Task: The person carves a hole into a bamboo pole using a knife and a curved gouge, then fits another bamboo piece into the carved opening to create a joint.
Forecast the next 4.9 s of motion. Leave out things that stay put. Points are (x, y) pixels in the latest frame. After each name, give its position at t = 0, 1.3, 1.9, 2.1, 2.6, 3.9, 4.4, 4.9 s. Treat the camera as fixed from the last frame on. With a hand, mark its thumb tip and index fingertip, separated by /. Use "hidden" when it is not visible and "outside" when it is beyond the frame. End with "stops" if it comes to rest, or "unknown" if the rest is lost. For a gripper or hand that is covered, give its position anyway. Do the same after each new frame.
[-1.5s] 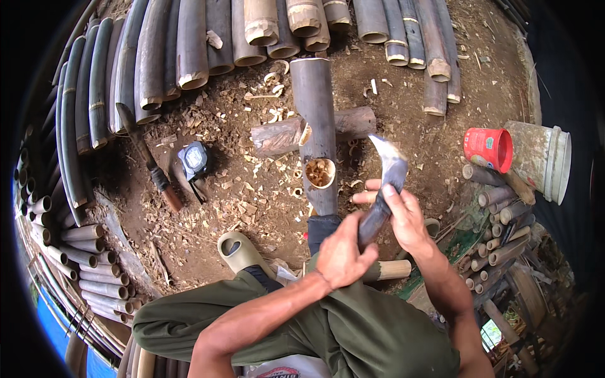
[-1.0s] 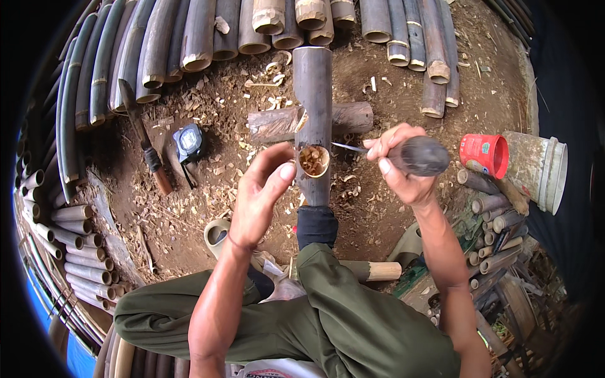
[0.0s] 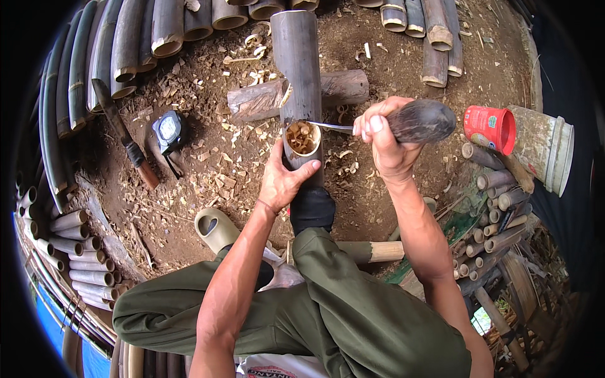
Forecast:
curved carving knife with dark handle: (383, 128) (335, 198) (339, 196) (327, 200) (319, 187) (449, 97) (395, 151) (404, 167)
bamboo piece with tapered end: (168, 21) (168, 21) (168, 21) (168, 21) (168, 21) (168, 21) outside (73, 90)
left hand: (320, 162)/(297, 134) (323, 162)/(302, 135) (313, 170)/(301, 141) (310, 168)/(302, 139) (309, 156)/(305, 144) (200, 109)/(191, 104) (196, 35)/(183, 36) (175, 150)/(170, 97)
right hand: (372, 118)/(375, 115) (322, 237)/(320, 229) (331, 239)/(328, 232) (326, 240)/(319, 232) (321, 224)/(316, 218) (417, 98)/(439, 79) (395, 164)/(391, 142) (359, 217)/(358, 198)

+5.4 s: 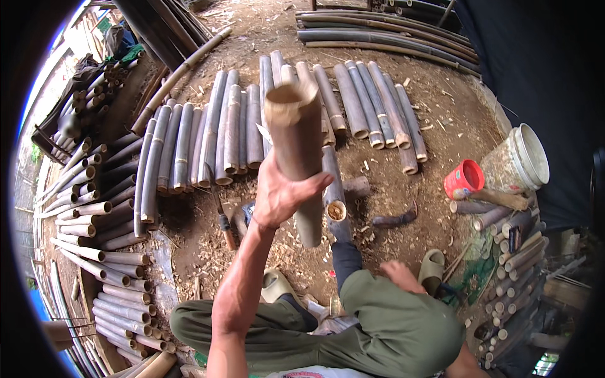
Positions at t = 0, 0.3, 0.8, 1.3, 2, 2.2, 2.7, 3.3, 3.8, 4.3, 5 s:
curved carving knife with dark handle: (397, 219) (397, 219) (397, 219) (397, 219) (397, 219) (397, 219) (397, 223) (370, 228) (363, 236) (363, 233) (342, 253)
bamboo piece with tapered end: (301, 161) (360, 157) (383, 199) (368, 207) (371, 212) (338, 171) (260, 242) (266, 230) stops
left hand: (332, 182)/(310, 148) (386, 183)/(359, 132) (394, 226)/(378, 167) (392, 236)/(390, 178) (388, 233)/(378, 173) (363, 184)/(342, 139) (279, 241)/(260, 220) (369, 237)/(376, 239) (355, 226)/(365, 229) (354, 223)/(365, 225) (341, 235)/(336, 256)
right hand: (385, 283)/(382, 267) (404, 245)/(405, 223) (513, 181)/(492, 102) (333, 214)/(337, 156) (516, 126)/(497, 119) (413, 188)/(417, 194) (394, 217)/(403, 229) (381, 235)/(370, 220) (372, 234)/(368, 228) (366, 233)/(365, 222) (337, 256)/(340, 241)

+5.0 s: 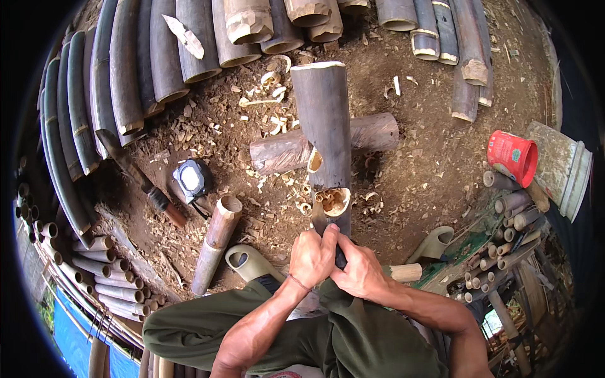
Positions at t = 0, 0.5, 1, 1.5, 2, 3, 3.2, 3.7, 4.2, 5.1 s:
curved carving knife with dark handle: (334, 246) (362, 231) (362, 209) (363, 155) (309, 261) (309, 257) (296, 254) (305, 254) (349, 242) (370, 236)
left hand: (335, 226)/(325, 249) (361, 220)/(357, 212) (342, 199)/(366, 195) (302, 203)/(344, 196) (282, 284)/(281, 269) (282, 273)/(283, 257) (260, 267)/(266, 255) (277, 264)/(278, 257) (356, 279)/(342, 257) (361, 221)/(377, 227)
right hand: (327, 264)/(333, 230) (363, 247)/(364, 220) (374, 227)/(374, 216) (341, 203)/(344, 195) (328, 246)/(313, 242) (324, 242)/(310, 239) (314, 245)/(298, 242) (322, 243)/(308, 239) (345, 233)/(343, 233) (380, 247)/(375, 231)

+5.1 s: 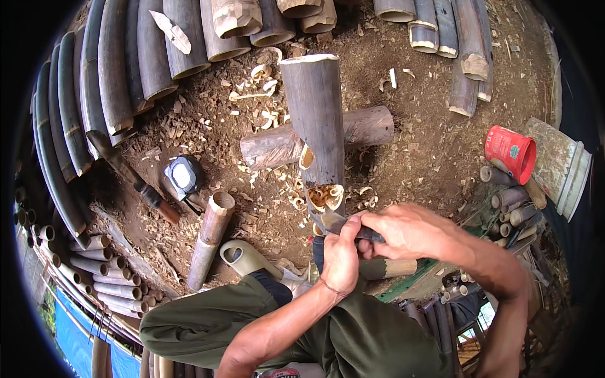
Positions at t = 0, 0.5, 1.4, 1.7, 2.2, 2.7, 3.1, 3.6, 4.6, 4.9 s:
curved carving knife with dark handle: (364, 232) (323, 242) (344, 243) (326, 241) (368, 208) (350, 139) (393, 212) (414, 187) (413, 218) (413, 218)
bamboo piece with tapered end: (210, 238) (210, 238) (210, 238) (210, 238) (210, 238) (210, 238) (208, 243) outside outside outside
left hand: (355, 216)/(372, 222) (321, 228)/(311, 238) (338, 226)/(349, 232) (322, 224)/(315, 233) (361, 200)/(370, 229) (304, 197)/(345, 203) (225, 235)/(203, 214) outside/(160, 313) (395, 363)/outside (399, 372)/outside
right hand: (373, 244)/(369, 227) (311, 254)/(318, 233) (345, 257)/(342, 228) (314, 254)/(320, 223) (376, 215)/(369, 197) (337, 185)/(341, 179) (384, 215)/(378, 202) (406, 205)/(420, 188) unknown

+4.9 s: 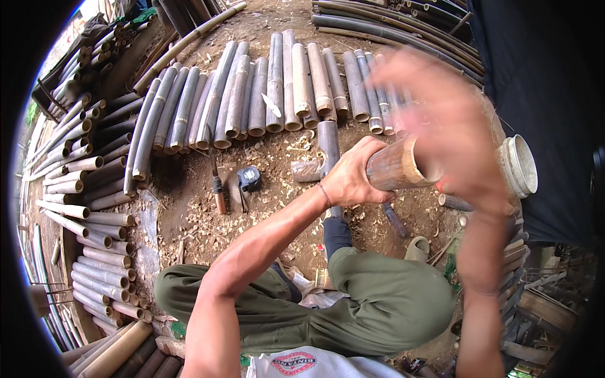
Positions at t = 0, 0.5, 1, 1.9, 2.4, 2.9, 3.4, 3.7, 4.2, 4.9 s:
curved carving knife with dark handle: (392, 217) (392, 217) (392, 217) (392, 217) (392, 217) (392, 217) (386, 224) (412, 191) (357, 156) (344, 193)
bamboo piece with tapered end: (383, 170) (373, 173) (395, 173) (387, 183) (382, 194) (409, 117) (264, 101) (246, 119) stops
left hand: (390, 197)/(391, 150) (380, 203)/(384, 151) (403, 209)/(420, 161) (379, 210)/(382, 155) (349, 201)/(347, 178) (372, 187)/(363, 157) (266, 134)/(245, 124) (319, 186)/(301, 183) (337, 192)/(325, 199) (333, 203)/(328, 199)
right hand: (410, 121)/(382, 75) (447, 121)/(440, 102) (372, 245)/(378, 231) (386, 231)/(393, 220) (370, 211)/(388, 168) (440, 151)/(441, 132) (389, 241)/(399, 230) (417, 191)/(419, 186) (367, 154)/(362, 154) (342, 210)/(338, 200)

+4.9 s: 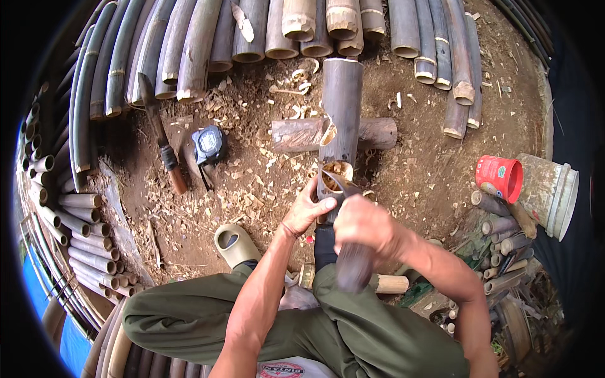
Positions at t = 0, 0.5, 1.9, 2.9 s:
curved carving knife with dark handle: (355, 217) (346, 223) (412, 174) (363, 228)
left hand: (337, 201)/(332, 174) (337, 191)/(334, 178) (353, 197)/(333, 172) (356, 193)/(333, 174)
right hand: (344, 253)/(341, 235) (338, 261)/(336, 256) (418, 163)/(421, 154) (348, 258)/(349, 253)

